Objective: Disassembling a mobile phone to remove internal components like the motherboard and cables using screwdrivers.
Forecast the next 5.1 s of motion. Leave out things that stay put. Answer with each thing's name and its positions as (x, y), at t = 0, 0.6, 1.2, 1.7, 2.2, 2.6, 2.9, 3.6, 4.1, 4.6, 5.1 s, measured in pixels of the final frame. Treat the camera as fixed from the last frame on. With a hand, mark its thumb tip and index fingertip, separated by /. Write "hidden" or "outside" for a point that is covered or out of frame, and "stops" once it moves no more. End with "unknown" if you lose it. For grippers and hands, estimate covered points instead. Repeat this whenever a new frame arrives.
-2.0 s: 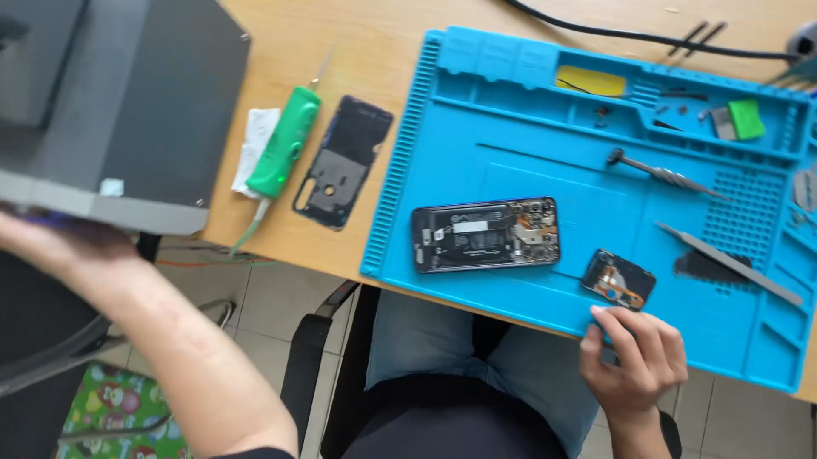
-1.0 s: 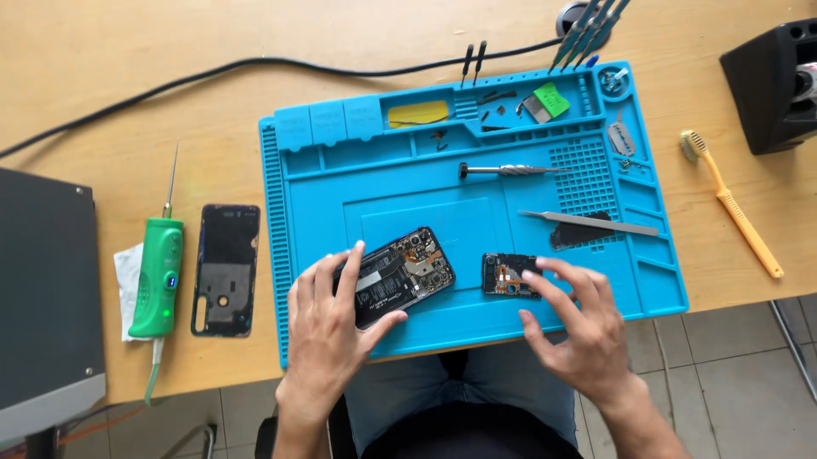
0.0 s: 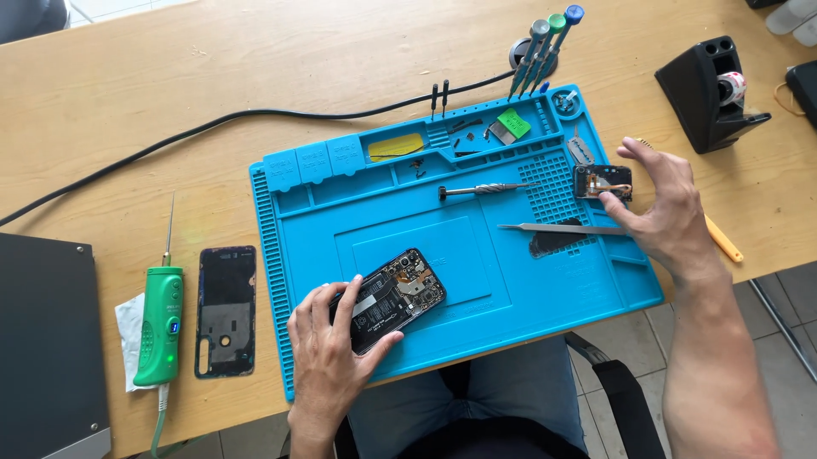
opened blue smartphone: (386, 301) (382, 239) (397, 153) (392, 149) (401, 153) (403, 154) (405, 154) (404, 154) (405, 157) (414, 157) (414, 153)
phone motherboard: (416, 280) (399, 211) (390, 107) (388, 108) (403, 117) (407, 119) (414, 122) (411, 121) (417, 124) (434, 130) (432, 127)
left hand: (399, 336)/(357, 279) (413, 277)/(360, 205) (366, 170)/(358, 137) (359, 173)/(351, 141) (372, 179)/(358, 147) (373, 182)/(363, 149) (374, 181)/(367, 150) (374, 181)/(367, 150) (377, 185)/(369, 153) (385, 189)/(379, 154) (381, 184)/(374, 150)
right hand: (605, 199)/(624, 141) (506, 170)/(483, 127) (413, 161)/(400, 142) (413, 169)/(425, 119) (396, 189)/(415, 135) (397, 190)/(416, 140) (404, 190)/(426, 146) (396, 194)/(415, 144) (403, 187)/(422, 148) (411, 189)/(437, 152) (410, 192)/(439, 163)

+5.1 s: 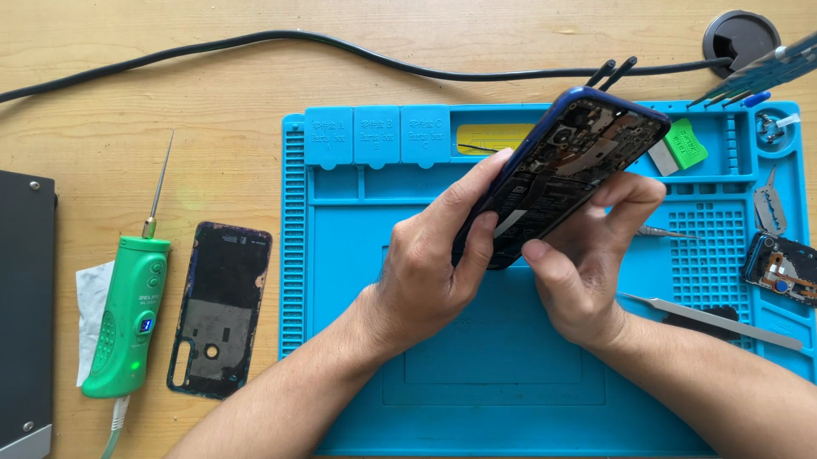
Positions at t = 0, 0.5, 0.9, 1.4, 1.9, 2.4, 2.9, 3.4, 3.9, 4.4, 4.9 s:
opened blue smartphone: (557, 176) (557, 178) (555, 181) (563, 181) (575, 226) (555, 259) (531, 293) (471, 245) (501, 264) (528, 283) (554, 298)
blue-handled ejector pin: (754, 99) (754, 99) (754, 99) (754, 99) (754, 99) (754, 99) (754, 99) (766, 101) (778, 102) (710, 311) (732, 364)
left hand: (490, 215)/(497, 158) (491, 218)/(498, 161) (487, 218)/(493, 164) (488, 218)/(501, 161) (469, 252)/(486, 212) (477, 228)/(500, 208) (530, 284)/(518, 258) (468, 242)/(438, 203) (501, 273)/(480, 224) (522, 288)/(504, 249) (543, 299)/(530, 266)
right hand: (534, 240)/(601, 208) (521, 246)/(565, 186) (529, 243)/(554, 186) (541, 260)/(608, 200) (525, 293)/(714, 240) (561, 274)/(570, 207) (535, 319)/(520, 262) (762, 97)/(773, 90) (810, 68)/(803, 69) (698, 317)/(728, 289) (732, 357)/(772, 362)

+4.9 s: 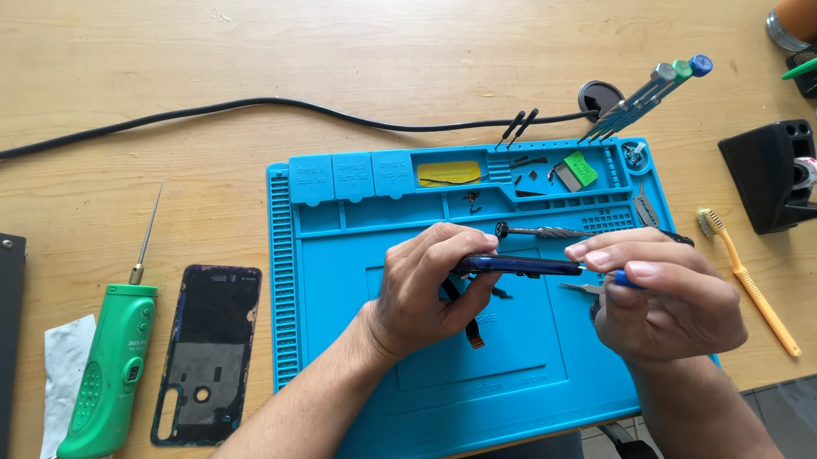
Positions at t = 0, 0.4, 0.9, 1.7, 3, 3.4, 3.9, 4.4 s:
opened blue smartphone: (508, 268) (443, 227) (466, 236) (467, 237) (424, 205) (456, 213) (464, 214) (441, 208)
blue-handled ejector pin: (622, 278) (556, 275) (544, 270) (538, 263) hidden hidden (625, 127) (615, 133)
phone motherboard: hidden (449, 197) (472, 213) (476, 213) (421, 162) (463, 177) (472, 181) (444, 172)
left hand: (500, 274)/(488, 244) (436, 207)/(420, 169) (460, 225)/(444, 184) (461, 228)/(445, 184) (412, 182)/(388, 160) (447, 198)/(426, 162) (451, 200)/(432, 164) (429, 194)/(410, 170)
right hand: (623, 278)/(643, 274) (549, 284)/(568, 279) (535, 281)/(555, 275) (530, 272)/(545, 267) (680, 206)/(656, 206) (626, 129)/(637, 124) (621, 122)/(631, 121) (661, 122)/(657, 115)

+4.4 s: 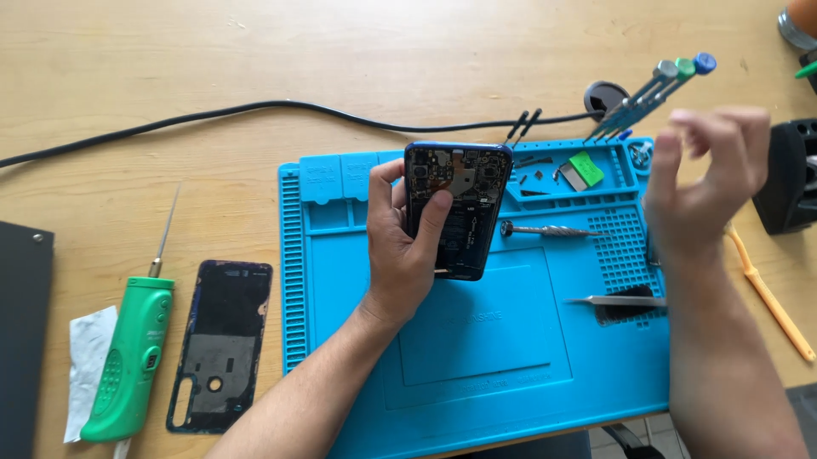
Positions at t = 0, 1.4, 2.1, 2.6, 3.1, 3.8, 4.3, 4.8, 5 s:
opened blue smartphone: (454, 210) (505, 238) (503, 248) (516, 241) (510, 249) (502, 258) (455, 309) (596, 285) (549, 284)
small SIM card tray: hidden hidden hidden (446, 189) (427, 183) (401, 176) (474, 214) (700, 281) (687, 282)
phone motherboard: (457, 175) hidden hidden hidden hidden hidden (427, 306) (584, 290) (535, 295)
left hand: (442, 196)/(424, 173) (445, 190)/(447, 171) (449, 196)/(449, 190) (456, 195)/(454, 176) (452, 195)/(466, 178) (393, 170)/(405, 163) (497, 230)/(496, 229) (701, 266)/(716, 270) (677, 263)/(714, 228)
right hand: (674, 125)/(670, 119) (511, 263)/(471, 210) (507, 283)/(470, 213) (538, 259)/(471, 224) (532, 264)/(468, 230) (497, 307)/(493, 219) (452, 348)/(441, 285) (538, 317)/(582, 188) (528, 314)/(553, 235)

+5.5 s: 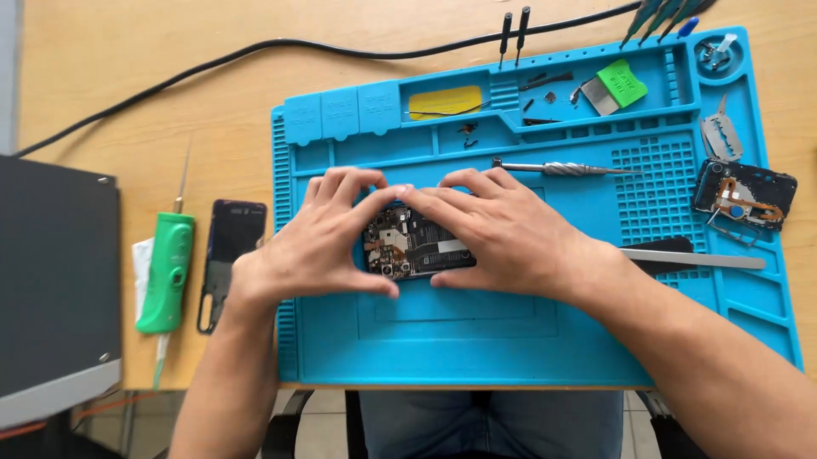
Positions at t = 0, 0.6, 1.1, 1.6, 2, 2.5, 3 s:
opened blue smartphone: (444, 240) (418, 231) (421, 231) (446, 246) (448, 245) (446, 244) (435, 244)
silver precision screwdriver: (562, 168) (561, 162) (545, 118) (495, 151) (497, 158) (486, 152) (508, 189)
phone motherboard: (389, 242) (388, 239) (390, 239) (415, 250) (419, 257) (419, 245) (406, 242)
left hand: (400, 296)/(404, 190) (402, 284)/(385, 200) (408, 281)/(383, 203) (431, 299)/(425, 202) (431, 296)/(427, 214) (432, 295)/(418, 191) (430, 286)/(417, 188)
right hand: (437, 285)/(401, 190) (549, 172)/(562, 132) (547, 137)/(553, 117) (512, 149)/(521, 128) (512, 155)/(524, 135) (508, 151)/(512, 134) (497, 174)/(499, 170)

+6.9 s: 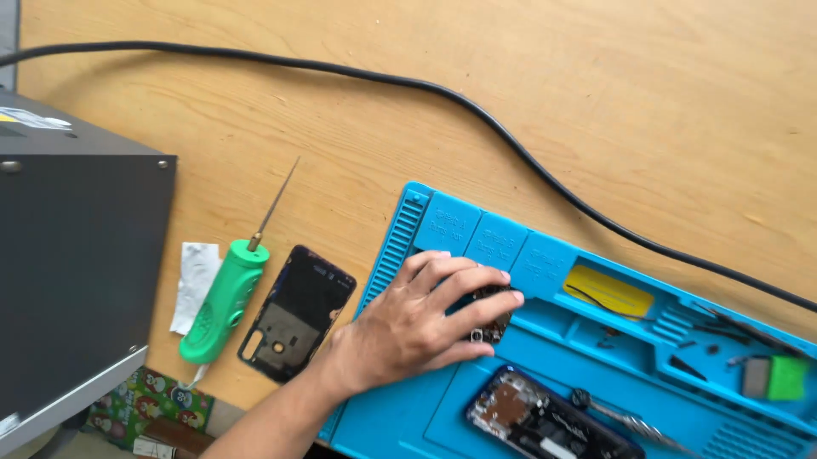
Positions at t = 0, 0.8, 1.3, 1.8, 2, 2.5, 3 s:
opened blue smartphone: (551, 425) (551, 425) (551, 425) (558, 438) (563, 450) outside (554, 426)
silver precision screwdriver: (625, 419) (625, 419) (625, 419) (625, 419) (625, 419) (636, 427) outside
phone motherboard: (485, 315) (490, 317) (490, 338) (486, 335) (479, 345) (449, 319) (449, 319)
left hand: (498, 349)/(520, 296) (498, 346)/(526, 307) (494, 371)/(521, 330) (488, 368)/(522, 325) (487, 375)/(515, 332) outside/(546, 428) (504, 428)/(535, 379)

